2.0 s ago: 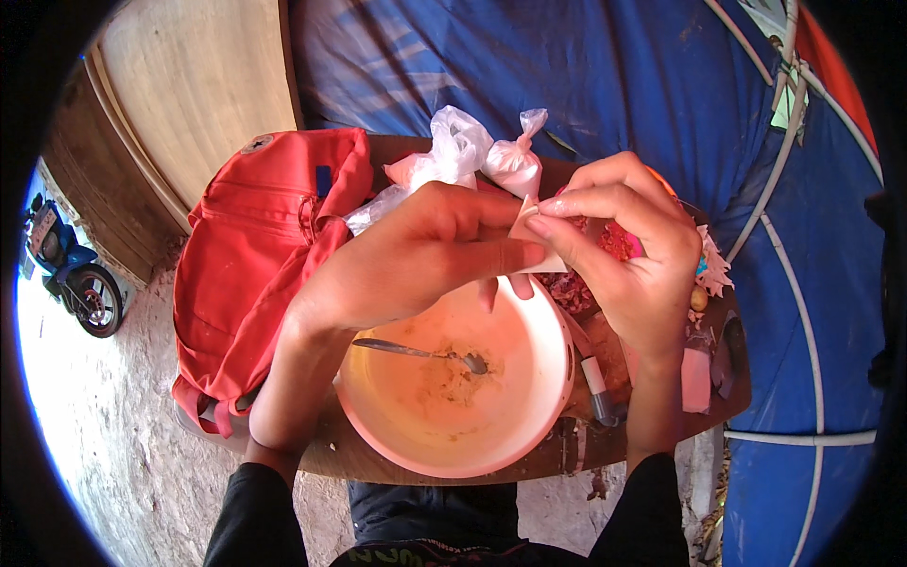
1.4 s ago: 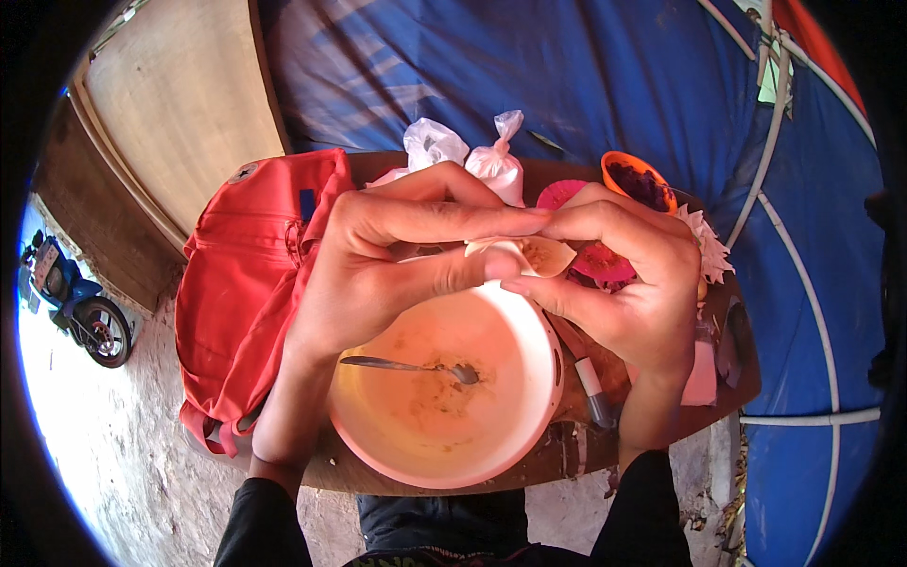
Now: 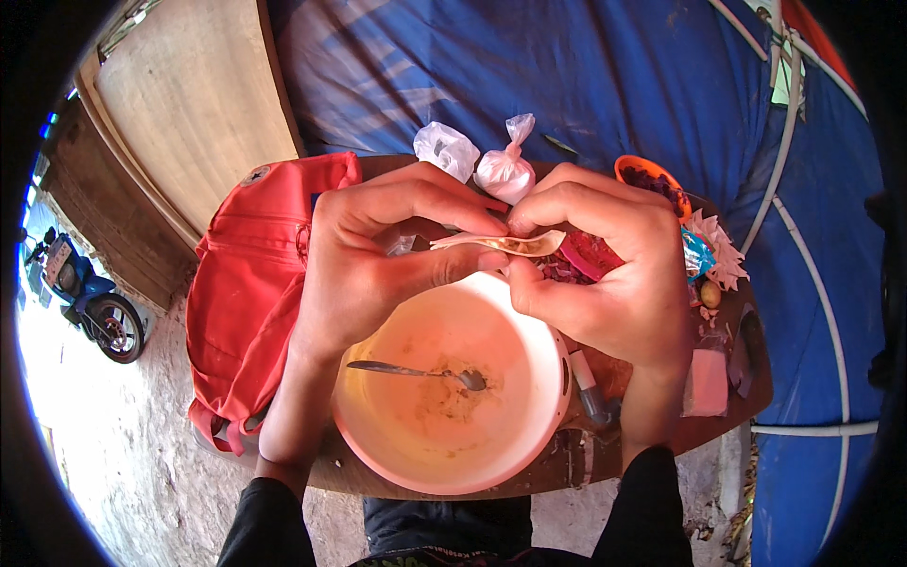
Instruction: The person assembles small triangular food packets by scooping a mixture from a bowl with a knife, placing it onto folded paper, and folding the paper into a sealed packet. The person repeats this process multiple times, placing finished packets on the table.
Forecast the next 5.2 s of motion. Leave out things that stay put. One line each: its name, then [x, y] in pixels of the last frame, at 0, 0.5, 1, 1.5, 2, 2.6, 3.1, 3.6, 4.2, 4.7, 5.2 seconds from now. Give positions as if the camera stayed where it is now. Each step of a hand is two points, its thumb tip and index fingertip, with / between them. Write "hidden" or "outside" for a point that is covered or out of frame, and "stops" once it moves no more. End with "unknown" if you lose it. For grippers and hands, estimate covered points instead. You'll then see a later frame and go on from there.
triangular pastry wrapper: [507, 244] [494, 212] [487, 222] [483, 200] [502, 190] [502, 212] [492, 187] [482, 201] [746, 198] hidden hidden
left hand: [488, 262]/[496, 227] [483, 237]/[487, 198] [469, 238]/[474, 210] [477, 225]/[477, 162] [482, 221]/[477, 183] [469, 230]/[478, 202] [476, 205]/[483, 185] [449, 227]/[453, 173] [389, 164]/[402, 143] [395, 160]/[407, 138] [388, 167]/[406, 155]
right hand: [527, 264]/[520, 237] [506, 237]/[502, 214] [510, 251]/[516, 227] [503, 235]/[506, 207] [513, 213]/[509, 173] [504, 236]/[499, 198] [518, 203]/[515, 186] [494, 196]/[491, 187] [753, 205]/[753, 212] [622, 352]/[630, 337] [637, 354]/[659, 343]

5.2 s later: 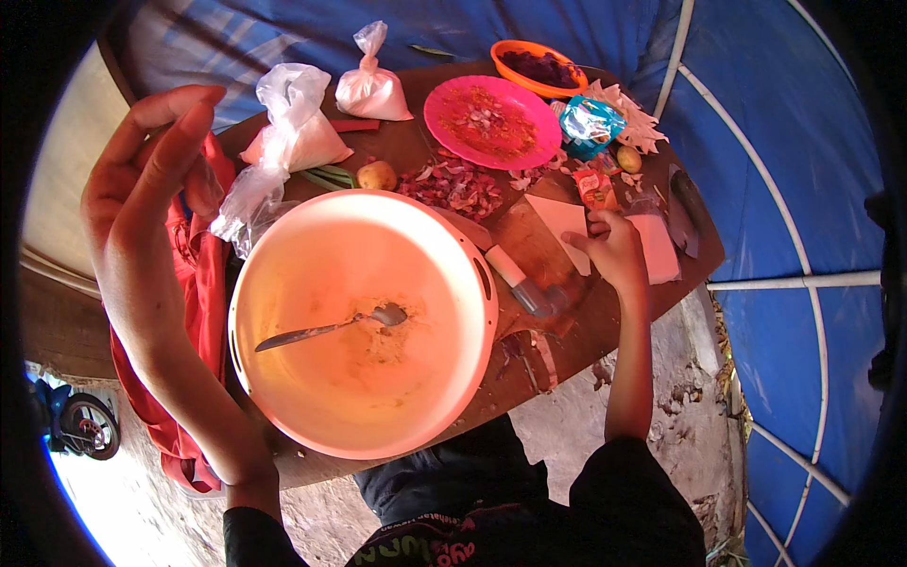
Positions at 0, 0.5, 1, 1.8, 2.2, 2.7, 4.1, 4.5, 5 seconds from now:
triangular pastry wrapper: [563, 225] [558, 214] [522, 178] [565, 245] [541, 241] [544, 242] [556, 245] stops
knife with white and grey handle: [500, 261] [500, 261] [500, 261] [635, 289] [619, 257] [613, 266] [571, 266] [572, 260] [563, 270]
left hand: [193, 122]/[215, 102] [413, 183]/[411, 154] [511, 181]/[516, 194] [552, 248]/[541, 240] [532, 262]/[523, 212] [538, 262]/[529, 213] [542, 258]/[532, 220] stops
right hand: [565, 236]/[586, 219] [567, 215]/[572, 201] [578, 223]/[577, 218] [652, 305]/[648, 299] [628, 269]/[635, 258] [623, 283]/[626, 269] [579, 275]/[571, 252] [581, 268]/[572, 247] [569, 282]/[563, 253]

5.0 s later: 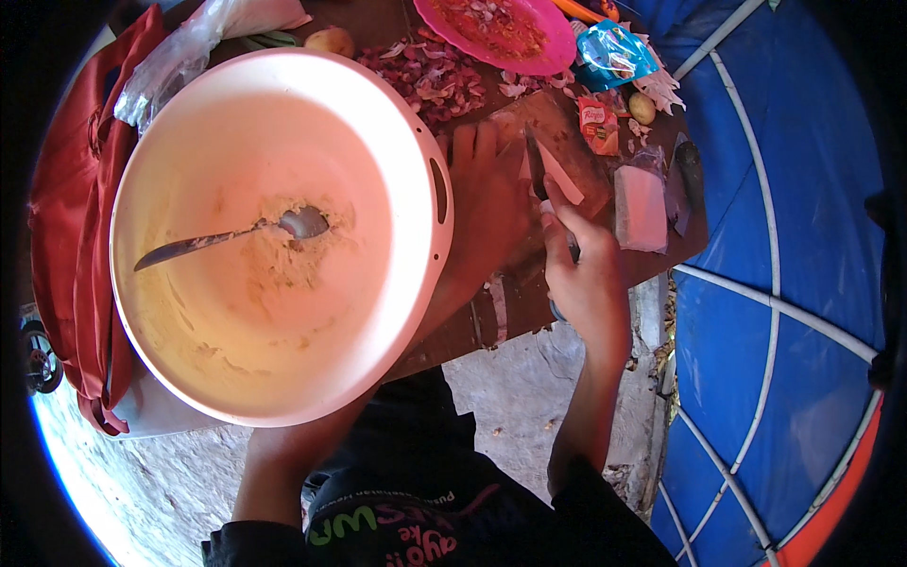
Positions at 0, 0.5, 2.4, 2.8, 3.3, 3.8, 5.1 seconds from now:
triangular pastry wrapper: [539, 167] [535, 166] [542, 172] [540, 165] [533, 166] [503, 158] hidden
knife with white and grey handle: [544, 204] [540, 213] [544, 220] [539, 197] [560, 240] [608, 159] hidden
left hand: [522, 185]/[523, 140] [523, 183]/[522, 137] [526, 191]/[522, 142] [522, 183]/[519, 139] [520, 184]/[518, 135] [509, 187]/[505, 137] unknown
right hand: [547, 221]/[547, 184] [537, 229]/[546, 182] [553, 231]/[555, 200] [543, 207]/[544, 171] [550, 253]/[552, 211] [577, 165]/[576, 157] [505, 123]/[514, 96]

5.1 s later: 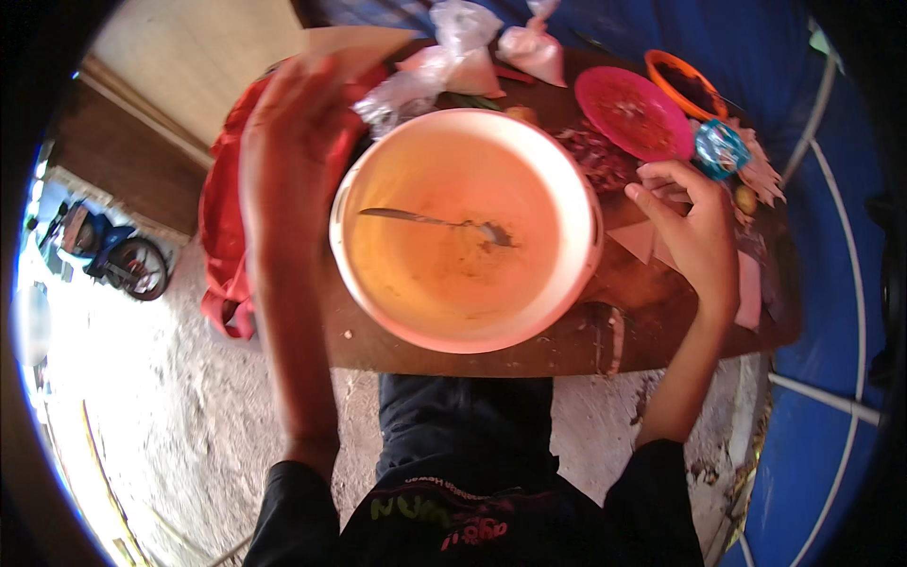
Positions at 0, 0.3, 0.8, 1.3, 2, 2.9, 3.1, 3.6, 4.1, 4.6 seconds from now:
triangular pastry wrapper: [354, 45] [361, 62] [382, 101] [385, 130] [404, 150] [414, 141] [400, 129] [379, 16] [377, 8] outside
knife with white and grey handle: hidden [702, 212] [743, 209] [634, 157] [539, 233] [529, 237] [557, 216] [609, 42] [544, 15] [520, 15]
left hand: [309, 78]/[322, 57] [331, 71]/[355, 67] [366, 117]/[360, 87] [375, 128]/[378, 129] [404, 120]/[393, 142] [413, 124]/[411, 136] [393, 113]/[395, 119] [357, 7]/[355, 6] outside outside
right hand: [637, 192]/[643, 175] [690, 244]/[703, 232] [745, 235]/[757, 222] [599, 219]/[629, 192] [571, 240]/[565, 218] [550, 222]/[551, 222] [586, 199]/[578, 204] [663, 37]/[626, 44] [594, 13]/[584, 11] [537, 34]/[536, 4]

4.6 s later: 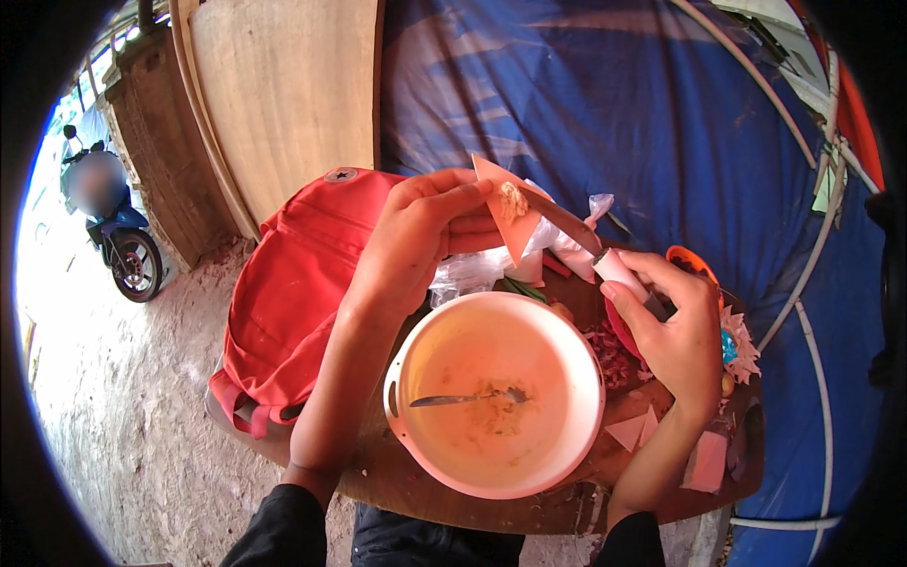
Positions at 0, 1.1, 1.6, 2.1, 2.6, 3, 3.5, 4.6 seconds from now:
triangular pastry wrapper: [510, 204] [505, 198] [528, 227] [521, 215] [513, 198] [509, 195] [492, 183] [521, 228]
knife with white and grey handle: [607, 262] [594, 260] [602, 276] [587, 277] [588, 278] [594, 282] [613, 286] [627, 271]
left hand: [482, 177]/[501, 186] [486, 172]/[490, 172] [502, 215]/[530, 217] [509, 209]/[532, 199] [490, 202]/[513, 198] [483, 199]/[507, 199] [463, 184]/[489, 183] [502, 201]/[522, 184]
right hand: [614, 286]/[620, 255] [610, 281]/[601, 241] [621, 300]/[617, 260] [594, 305]/[589, 267] [598, 308]/[591, 274] [602, 312]/[595, 276] [620, 308]/[616, 277] [617, 289]/[630, 254]

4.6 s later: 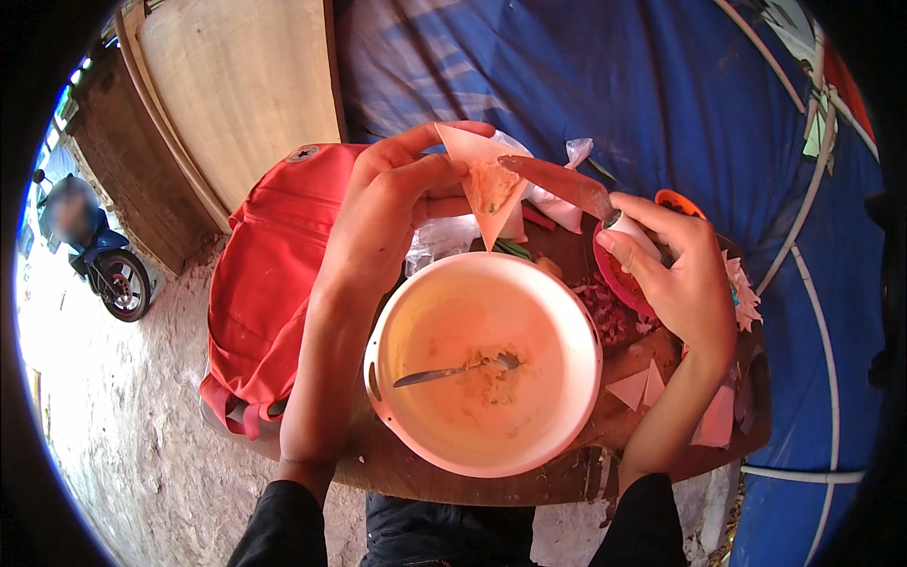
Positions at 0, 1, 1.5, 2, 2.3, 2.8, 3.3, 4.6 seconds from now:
triangular pastry wrapper: [488, 181] [514, 232] [518, 232] [515, 242] [510, 241] [526, 228] [524, 231] [552, 216]
knife with white and grey handle: [614, 220] [619, 236] [624, 230] [626, 230] [641, 209] [612, 219] [626, 221] [611, 395]
left hand: [460, 154]/[484, 132] [508, 210]/[533, 192] [507, 223]/[534, 204] [483, 249]/[527, 225] [478, 245]/[516, 223] [498, 227]/[530, 208] [495, 231]/[536, 207] [535, 212]/[556, 190]
right hand: [605, 240]/[616, 200] [617, 259]/[620, 214] [621, 252]/[626, 208] [622, 252]/[625, 206] [639, 229]/[644, 189] [606, 242]/[605, 197] [622, 244]/[623, 201] [613, 263]/[620, 233]

